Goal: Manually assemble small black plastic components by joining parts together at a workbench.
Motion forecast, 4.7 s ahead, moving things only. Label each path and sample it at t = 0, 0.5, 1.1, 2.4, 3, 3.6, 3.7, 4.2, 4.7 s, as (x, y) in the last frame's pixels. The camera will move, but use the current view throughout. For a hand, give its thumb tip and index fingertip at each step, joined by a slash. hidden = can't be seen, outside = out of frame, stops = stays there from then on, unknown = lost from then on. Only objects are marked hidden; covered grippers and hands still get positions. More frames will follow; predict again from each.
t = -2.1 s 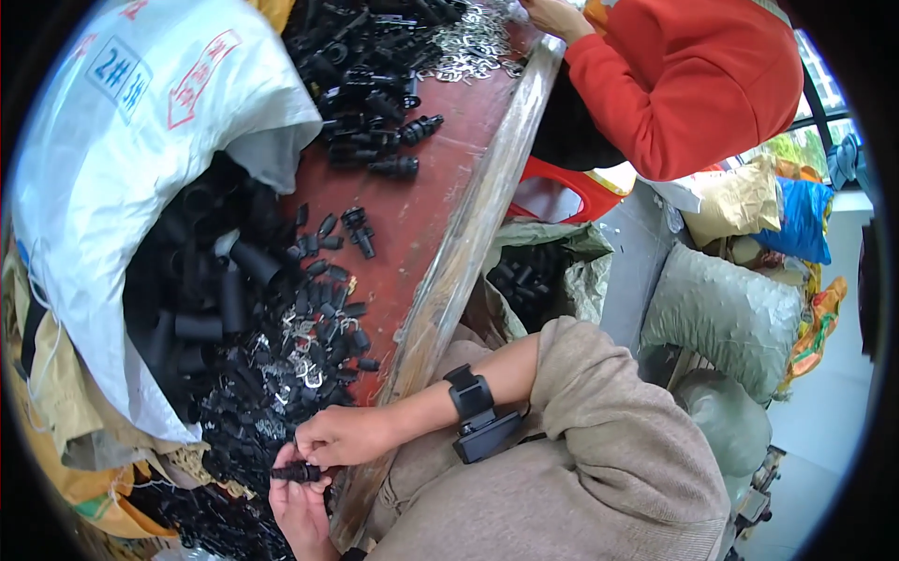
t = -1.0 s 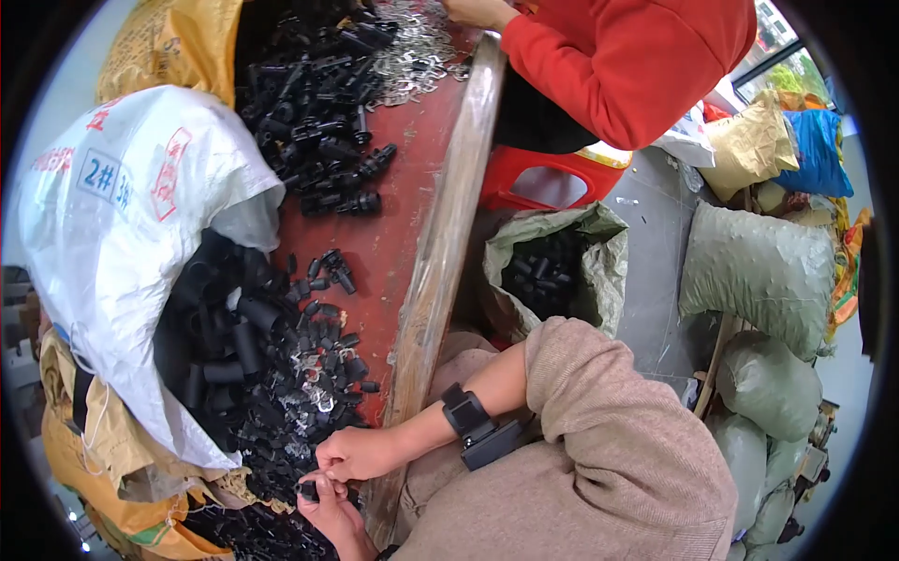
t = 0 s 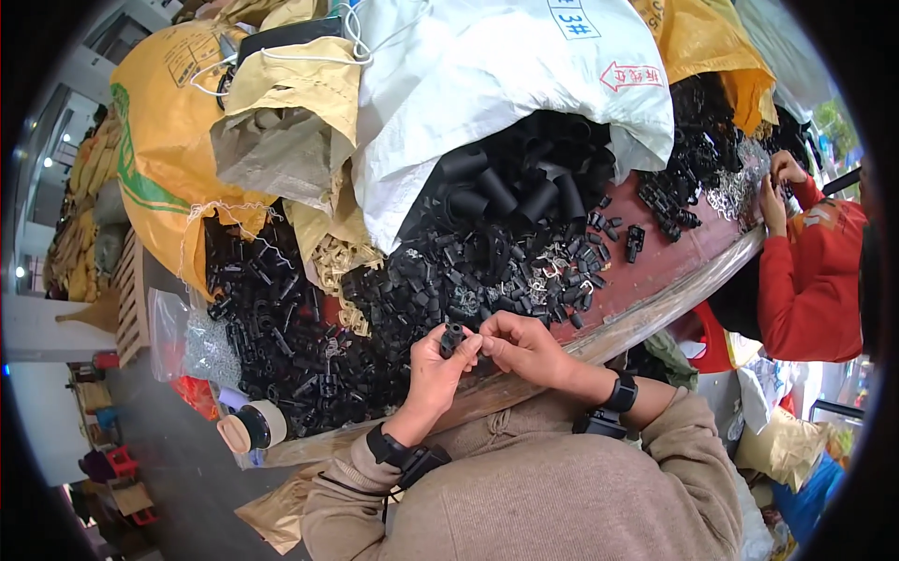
black plastic connector body: (451, 339) (451, 332) (461, 334) (487, 331) (434, 342) (455, 335) (459, 333) (469, 327) (471, 324)
left hand: (477, 336)/(473, 341) (474, 327)/(473, 327) (484, 333)/(482, 329) (482, 341)/(498, 336) (424, 351)/(439, 341) unknown
right hand: (484, 343)/(487, 346) (494, 318)/(497, 326) (491, 330)/(491, 339) (497, 350)/(497, 343) (551, 282)/(548, 273) (549, 277)/(553, 279) (547, 278)/(549, 281) (540, 296)/(544, 286) (530, 301)/(526, 283)

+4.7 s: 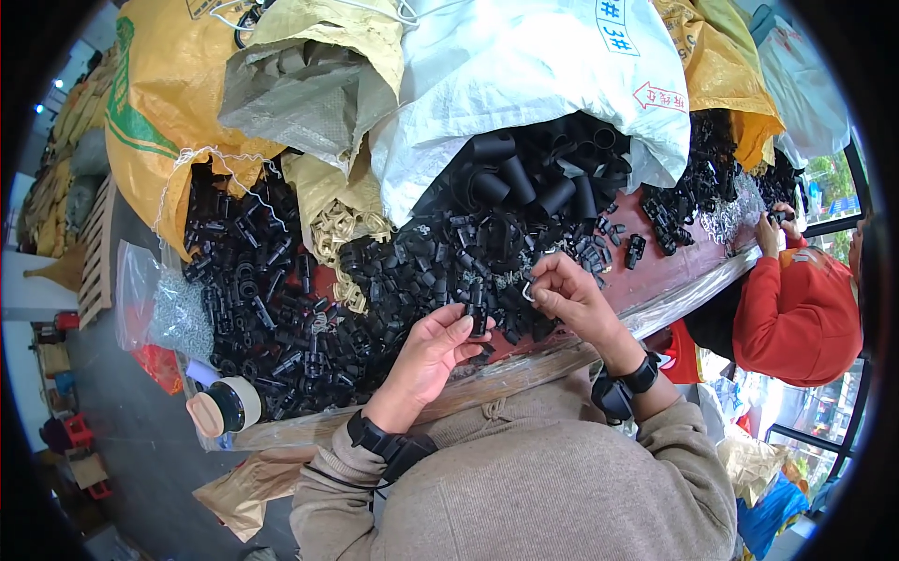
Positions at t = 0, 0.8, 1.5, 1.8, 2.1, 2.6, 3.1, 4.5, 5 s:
black plastic connector body: (478, 309) (475, 304) (490, 314) (488, 314) (487, 316) (480, 322) (361, 351) (498, 327) (508, 322)
small metal wire clip: (528, 292) (502, 317) hidden hidden hidden hidden hidden hidden hidden
left hand: (465, 321)/(475, 309) (465, 321)/(477, 306) (476, 327)/(482, 314) (479, 329)/(486, 316) (477, 334)/(481, 315) (468, 338)/(476, 317) (355, 367)/(369, 348) (493, 347)/(498, 319) (497, 342)/(498, 318)
right hand: (538, 292)/(535, 274) (513, 316)/(516, 312) (505, 330)/(507, 326) (502, 336)/(502, 332) (493, 339)/(503, 334) (489, 343)/(497, 332) (385, 311)/(381, 304) (509, 314)/(501, 311) (538, 326)/(531, 319)

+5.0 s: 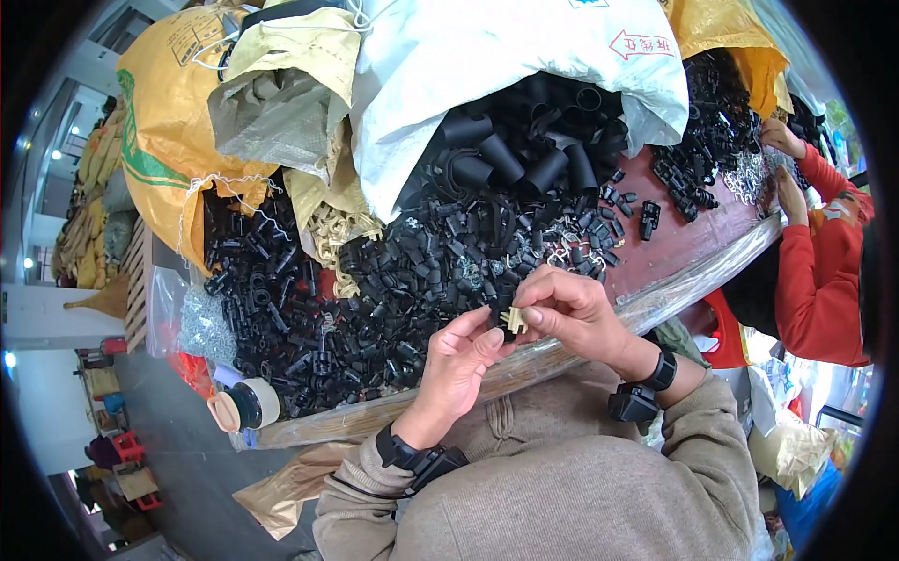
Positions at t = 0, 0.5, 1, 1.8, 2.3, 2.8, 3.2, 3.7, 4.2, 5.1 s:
black plastic connector body: (504, 310) (498, 313) (484, 313) (479, 298) (500, 293) (504, 301) (488, 305) (491, 282) (506, 312) (495, 333)
beige plastic latch: (513, 320) (502, 334) (484, 328) (481, 315) (501, 311) (506, 321) (494, 315) (491, 286) (496, 329) (498, 333)
small black plastic button: hidden hidden hidden (526, 284) (511, 310) (499, 314) (484, 304) hidden hidden hidden
black plastic tube sleeve: (545, 171) (545, 171) (545, 171) (545, 171) (545, 171) (545, 171) (550, 167) (617, 194) (565, 312) (539, 335)
left hand: (491, 331)/(496, 306) (488, 337)/(498, 320) (474, 331)/(487, 321) (472, 321)/(479, 308) (491, 316)/(496, 299) (492, 317)/(509, 314) (482, 309)/(491, 294) (498, 287)/(479, 256) (487, 320)/(494, 303) (507, 333)/(510, 320)
right hand: (528, 311)/(521, 304) (509, 332)/(513, 321) (539, 274)/(536, 262) (532, 282)/(526, 268) (516, 316)/(513, 294) (532, 300)/(532, 279) (561, 181)/(552, 148) (624, 201)/(602, 167) (569, 332)/(547, 290) (533, 361)/(519, 320)

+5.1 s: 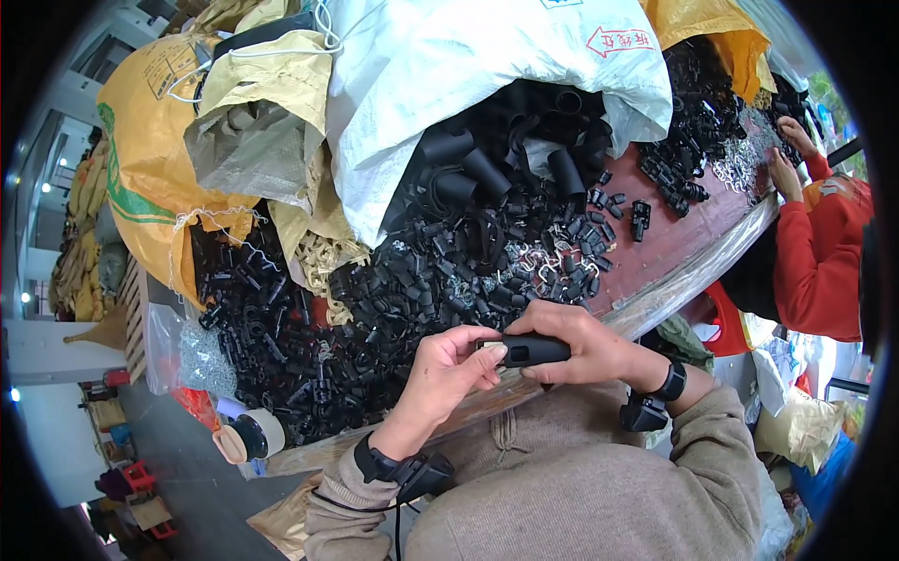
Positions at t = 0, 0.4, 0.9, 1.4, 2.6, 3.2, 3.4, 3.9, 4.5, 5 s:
beige plastic latch: (493, 351) (482, 333) hidden hidden hidden hidden hidden hidden hidden hidden
black plastic tube sleeve: (534, 351) (520, 343) (540, 372) (557, 355) hidden hidden hidden hidden hidden hidden
black plastic connector body: hidden hidden hidden hidden (343, 354) (475, 344) (489, 340) (474, 351) (475, 343) (473, 341)
left hand: (503, 350)/(504, 336) (502, 352)/(486, 306) (519, 372)/(494, 305) (514, 366)/(511, 320) (319, 353)/(332, 330) (501, 359)/(498, 335) (514, 352)/(508, 337) (503, 345)/(496, 343) (502, 335)/(499, 338) (497, 334)/(500, 342)
right hand: (531, 376)/(513, 336) (518, 371)/(503, 320) (544, 424)/(487, 347) (563, 366)/(545, 332) (560, 291)/(555, 283) (539, 313)/(535, 299) (517, 336)/(508, 319) (510, 336)/(500, 333) (510, 341)/(512, 345) (510, 346)/(515, 341)

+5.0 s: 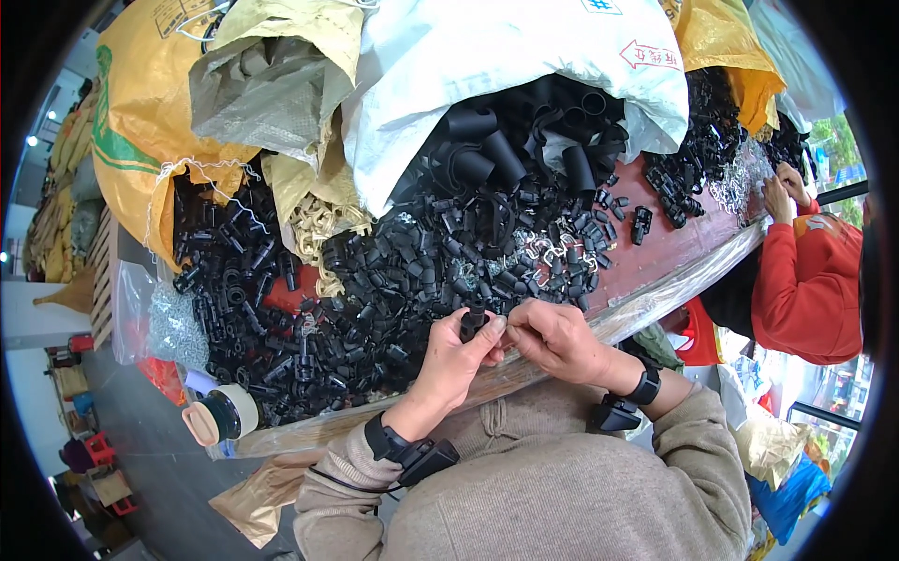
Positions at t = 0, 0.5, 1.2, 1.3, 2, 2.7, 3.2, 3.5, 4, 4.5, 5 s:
black plastic connector body: (473, 324) (474, 325) (501, 318) (502, 325) (500, 327) (478, 312) (494, 310) (501, 302) (496, 296) (500, 291) (504, 292)
left hand: (500, 319)/(500, 328) (500, 319)/(500, 330) (481, 317)/(500, 308) (484, 320)/(504, 313) (488, 331)/(505, 320) (463, 320)/(481, 312) (478, 302)/(491, 301) (485, 288)/(497, 286) stops
right hand: (513, 332)/(518, 328) (512, 332)/(518, 329) (518, 333)/(518, 327) (516, 336)/(516, 328) (515, 334)/(519, 325) (551, 262)/(550, 247) (553, 254)/(551, 248) (550, 246)/(548, 239) (552, 240)/(547, 230) (553, 261)/(550, 247) (556, 267)/(551, 253)

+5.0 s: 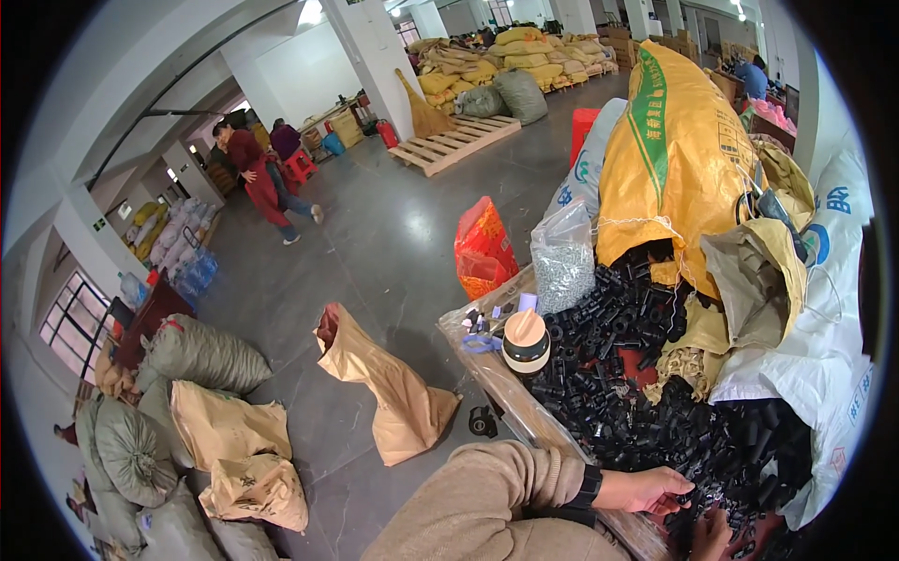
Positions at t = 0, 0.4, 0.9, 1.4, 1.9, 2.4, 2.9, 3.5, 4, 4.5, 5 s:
black plastic connector body: (690, 498) (697, 500) (699, 500) (695, 508) (690, 488) (692, 489) (686, 498) (678, 506) (679, 500) (679, 507) (675, 509)
left hand: (693, 485)/(689, 492) (697, 491)/(696, 496) (700, 488)/(697, 497) (693, 492)/(695, 498) (685, 482)/(692, 488) (683, 485)/(691, 490) (679, 488)/(684, 496) (672, 495)/(675, 505) (674, 490)/(679, 501) (670, 500)/(675, 505) (671, 504)/(670, 512)
right hand: (705, 520)/(712, 512) (691, 522)/(694, 513) (697, 509)/(707, 496) (699, 510)/(699, 504) (696, 507)/(686, 514) (702, 503)/(692, 507) (674, 525)/(687, 513) (673, 528)/(686, 514) (680, 520)/(681, 521) (678, 519)/(683, 521) (668, 524)/(678, 520)

